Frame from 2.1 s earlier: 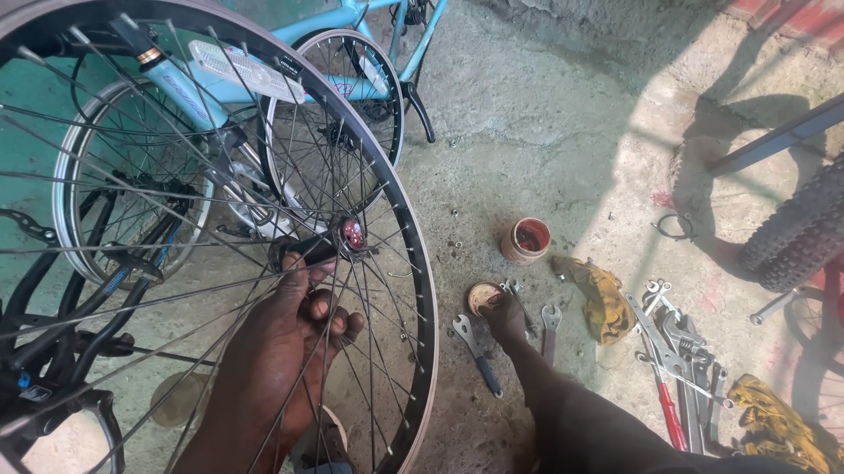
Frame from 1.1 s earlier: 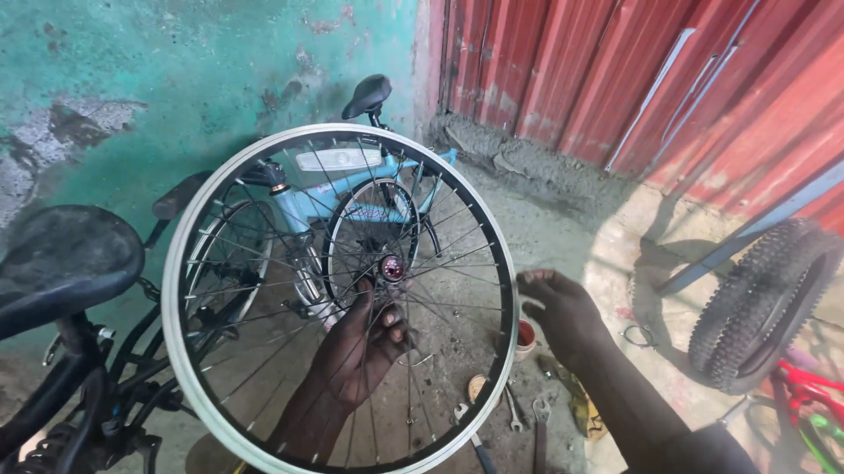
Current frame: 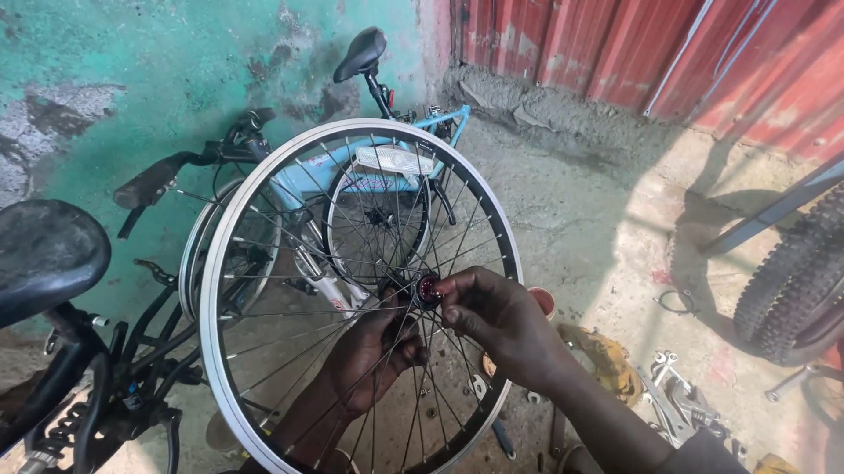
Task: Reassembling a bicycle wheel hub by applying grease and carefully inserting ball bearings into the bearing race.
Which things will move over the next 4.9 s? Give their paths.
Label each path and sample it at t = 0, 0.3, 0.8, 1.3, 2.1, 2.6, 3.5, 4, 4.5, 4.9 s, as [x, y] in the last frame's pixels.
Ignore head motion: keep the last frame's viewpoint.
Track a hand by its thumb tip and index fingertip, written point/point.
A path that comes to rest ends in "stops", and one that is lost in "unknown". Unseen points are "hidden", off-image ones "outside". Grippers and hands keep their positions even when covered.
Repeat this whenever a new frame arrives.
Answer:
bicycle wheel with silver and black rim, no tire: [389, 298] [386, 300] [390, 302] [391, 304] [393, 304] [390, 305] [406, 294] [378, 294] [375, 299] [385, 310]
left hand: [392, 302]/[407, 302] [390, 301]/[408, 309] [393, 304]/[414, 312] [396, 310]/[414, 313] [397, 312]/[413, 317] [396, 314]/[415, 313] [379, 300]/[376, 284] [379, 318]/[347, 264] [377, 322]/[358, 267] [381, 327]/[373, 271]
right hand: [447, 320]/[437, 294] [440, 330]/[433, 301] [435, 330]/[434, 299] [438, 332]/[436, 307] [439, 333]/[444, 316] [453, 317]/[452, 299] [542, 270]/[540, 241] [571, 263]/[566, 253] [532, 260]/[515, 257] [454, 306]/[441, 311]

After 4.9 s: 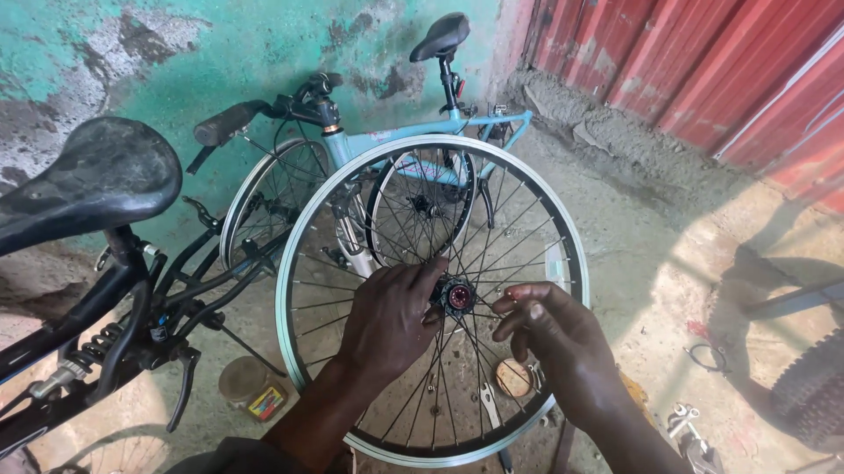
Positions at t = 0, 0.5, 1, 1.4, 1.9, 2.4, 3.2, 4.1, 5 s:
bicycle wheel with silver and black rim, no tire: [443, 298] [446, 306] [448, 313] [442, 309] [443, 302] [435, 250] [442, 287] stops
left hand: [434, 314]/[439, 257] [431, 324]/[444, 270] [436, 330]/[444, 274] [429, 325]/[435, 267] [444, 316]/[428, 263] [404, 250]/[409, 258] [439, 289]/[479, 288] [444, 292]/[473, 297] [448, 299]/[457, 312]
right hand: [521, 308]/[504, 311] [516, 305]/[502, 294] [476, 331]/[471, 301] [487, 330]/[480, 312] [604, 266]/[582, 259] [675, 260]/[643, 256] [583, 281]/[560, 274] [584, 294]/[556, 279] [527, 339]/[514, 305]

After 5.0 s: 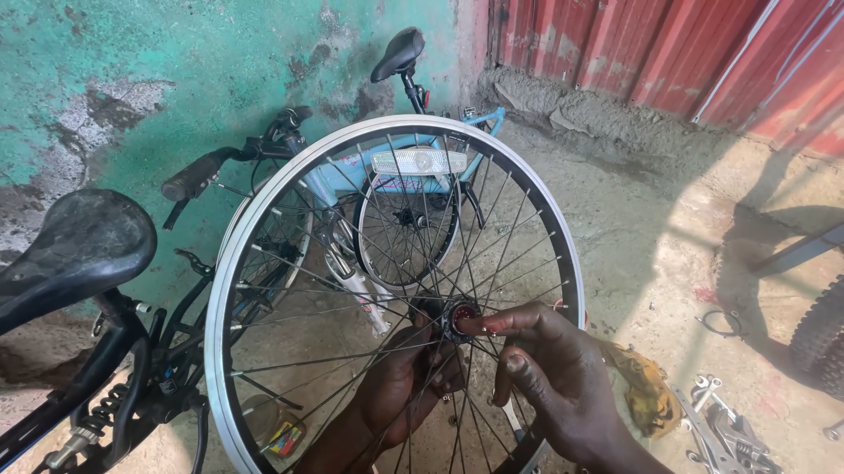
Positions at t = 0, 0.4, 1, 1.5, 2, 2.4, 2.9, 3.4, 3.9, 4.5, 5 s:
left hand: [430, 323]/[440, 335] [424, 317]/[446, 327] [422, 318]/[438, 329] [419, 318]/[425, 327] [414, 314]/[435, 325] [419, 317]/[440, 323] [415, 316]/[439, 327] [414, 314]/[439, 326] [423, 319]/[434, 328] stops
right hand: [502, 362]/[489, 326] [559, 329]/[508, 321] [520, 362]/[490, 326] [518, 350]/[496, 318] [514, 350]/[497, 319] [522, 350]/[496, 318] [522, 347]/[498, 320] [515, 346]/[500, 316] [506, 339]/[499, 312] [478, 354]/[475, 319] [473, 367]/[479, 325]

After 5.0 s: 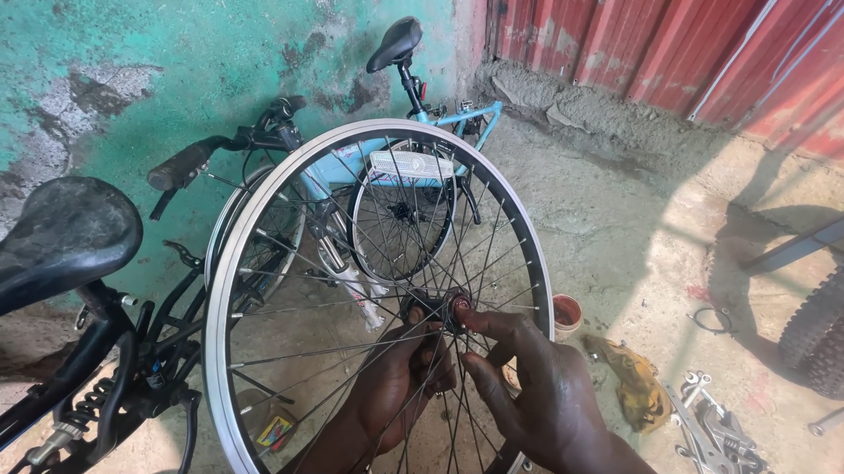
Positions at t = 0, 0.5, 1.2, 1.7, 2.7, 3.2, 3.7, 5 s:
left hand: [419, 315]/[445, 335] [423, 315]/[437, 337] [420, 316]/[431, 350] [419, 319]/[428, 347] [426, 322]/[431, 347] [416, 318]/[435, 324] [417, 316]/[436, 321] [416, 314]/[437, 316]
right hand: [469, 365]/[476, 324] [470, 367]/[471, 319] [465, 370]/[470, 317] [454, 381]/[471, 324] [469, 367]/[474, 321] [534, 342]/[502, 313] [492, 377]/[480, 327] [520, 355]/[509, 316]

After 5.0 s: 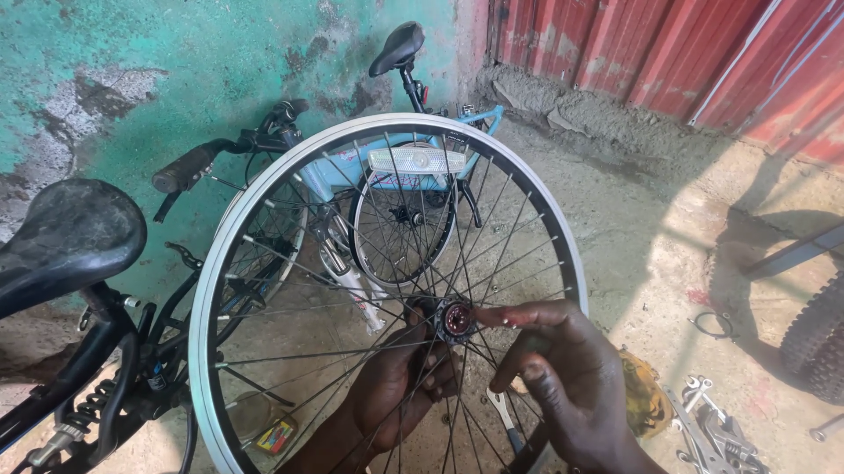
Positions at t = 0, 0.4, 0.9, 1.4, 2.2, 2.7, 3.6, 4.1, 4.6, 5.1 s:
bicycle wheel with silver and black rim, no tire: [421, 315] [436, 303] [398, 314] [404, 315] [414, 316] [415, 316] [417, 319] [416, 333] [407, 325] [413, 333]
left hand: [417, 316]/[437, 318] [395, 308]/[387, 283] [398, 336]/[382, 282] [398, 336]/[387, 281] [407, 341]/[394, 285] [412, 337]/[396, 285] [411, 340]/[400, 284] [417, 342]/[396, 293] [412, 344]/[397, 289] [408, 350]/[413, 291]
right hand: [520, 356]/[509, 318] [661, 283]/[683, 246] [658, 277]/[679, 245] [674, 255]/[649, 254] [668, 251]/[641, 250] [666, 252]/[638, 249] [660, 251]/[631, 245] [645, 246]/[583, 245] [608, 266]/[531, 282] [476, 351]/[465, 335]

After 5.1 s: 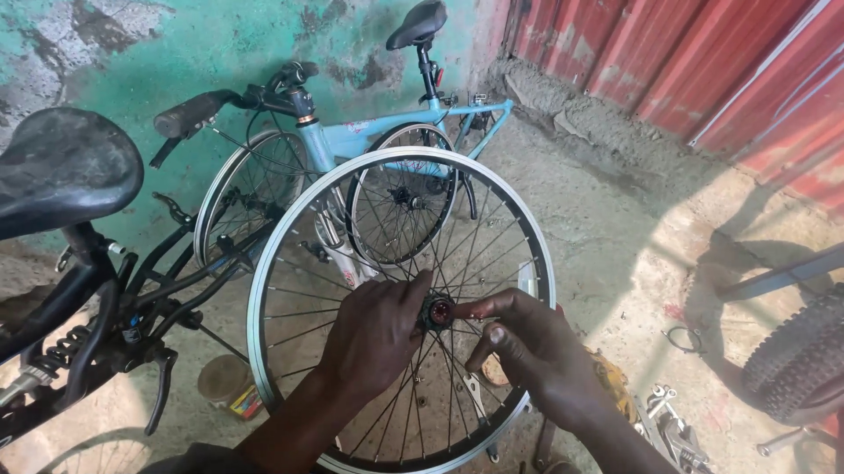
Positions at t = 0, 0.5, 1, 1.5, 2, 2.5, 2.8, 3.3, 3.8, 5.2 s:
bicycle wheel with silver and black rim, no tire: [417, 311] [407, 326] [413, 331] [409, 332] [409, 330] [409, 326] [409, 328] [409, 331] [409, 330] [411, 320]
left hand: [409, 327]/[422, 270] [400, 335]/[410, 297] [403, 327]/[409, 310] [395, 324]/[407, 308] [403, 328]/[404, 308] [405, 338]/[402, 303] [407, 338]/[405, 305] [407, 335]/[404, 310] [401, 326]/[404, 307] [409, 326]/[408, 282]
right hand: [486, 334]/[473, 318] [489, 301]/[477, 306] [447, 334]/[441, 324] [434, 331]/[437, 320] [431, 337]/[436, 321] [434, 345]/[434, 323] [432, 341]/[437, 323] [436, 345]/[435, 331] [437, 351]/[437, 328] [441, 348]/[442, 323]

